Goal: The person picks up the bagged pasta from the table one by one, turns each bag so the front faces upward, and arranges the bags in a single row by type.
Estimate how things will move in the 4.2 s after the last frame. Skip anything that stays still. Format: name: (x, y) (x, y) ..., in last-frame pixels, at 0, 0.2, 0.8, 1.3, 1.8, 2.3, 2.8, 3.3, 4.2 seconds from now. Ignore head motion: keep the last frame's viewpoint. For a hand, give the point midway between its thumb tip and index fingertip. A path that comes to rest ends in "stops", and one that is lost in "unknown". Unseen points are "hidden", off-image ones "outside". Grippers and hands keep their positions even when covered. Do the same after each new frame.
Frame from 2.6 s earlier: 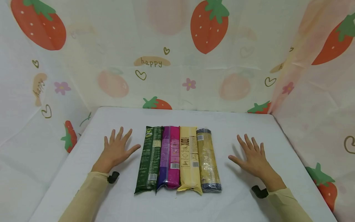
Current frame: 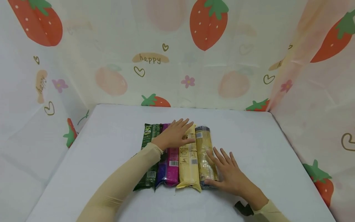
clear spaghetti bag with blue ends: (206, 157) (206, 157) (206, 157) (206, 157) (206, 157) (207, 158) (207, 157) (206, 151) (205, 148)
left hand: (191, 130) (194, 131) (200, 131) (200, 130) (199, 131) (199, 131) (197, 127) (194, 123) (192, 122)

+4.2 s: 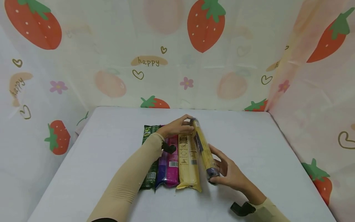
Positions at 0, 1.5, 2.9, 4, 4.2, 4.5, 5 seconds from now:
clear spaghetti bag with blue ends: (204, 149) (204, 147) (218, 139) stops
left hand: (191, 123) (191, 120) (206, 123) (205, 125) (202, 124) (193, 123) (187, 128)
right hand: (204, 157) (207, 158) (218, 149) (219, 150) (219, 149) (216, 148) (198, 155)

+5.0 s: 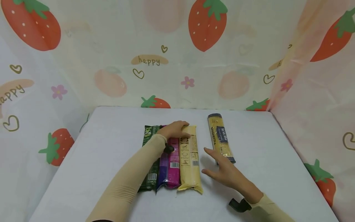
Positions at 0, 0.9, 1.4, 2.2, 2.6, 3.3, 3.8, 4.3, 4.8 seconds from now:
yellow pasta bag: (189, 158) (189, 157) (189, 156) (193, 152) (194, 149) (197, 146) (197, 143) stops
left hand: (187, 128) (188, 131) (187, 130) (186, 119) (182, 118) (185, 121) (184, 118) stops
right hand: (200, 155) (184, 170) (187, 168) (193, 164) (193, 161) (195, 153) (196, 151) (196, 151) (200, 151)

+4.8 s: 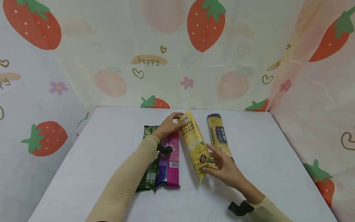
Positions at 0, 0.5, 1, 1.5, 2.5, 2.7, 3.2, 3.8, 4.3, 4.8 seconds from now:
left hand: (183, 118) (186, 118) (190, 119) (190, 118) (191, 121) (192, 122) (187, 122) (169, 124) (167, 129) (168, 130)
right hand: (200, 152) (197, 154) (196, 152) (196, 150) (199, 150) (200, 150) (197, 150) (182, 157) (171, 163) (166, 168)

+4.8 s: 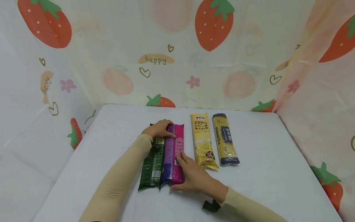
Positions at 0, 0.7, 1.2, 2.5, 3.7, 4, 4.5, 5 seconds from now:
purple and pink pasta bag: (174, 154) (173, 154) (174, 154) (181, 146) (183, 144) stops
left hand: (173, 129) (173, 129) (174, 129) (175, 114) (176, 119) (176, 118) (173, 118) (172, 118)
right hand: (172, 166) (169, 167) (171, 166) (181, 159) (182, 153) (183, 153) (185, 152) (189, 153)

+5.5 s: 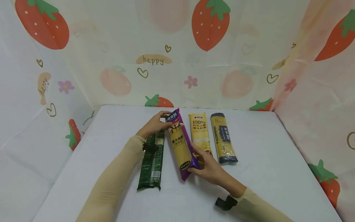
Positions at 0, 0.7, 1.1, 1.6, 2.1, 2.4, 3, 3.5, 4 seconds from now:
left hand: (170, 117) (173, 117) (175, 117) (177, 117) (178, 118) (178, 117) (174, 119) (162, 123) (157, 128)
right hand: (186, 152) (180, 150) (179, 149) (178, 148) (177, 148) (177, 148) (178, 150) (171, 154) (158, 163)

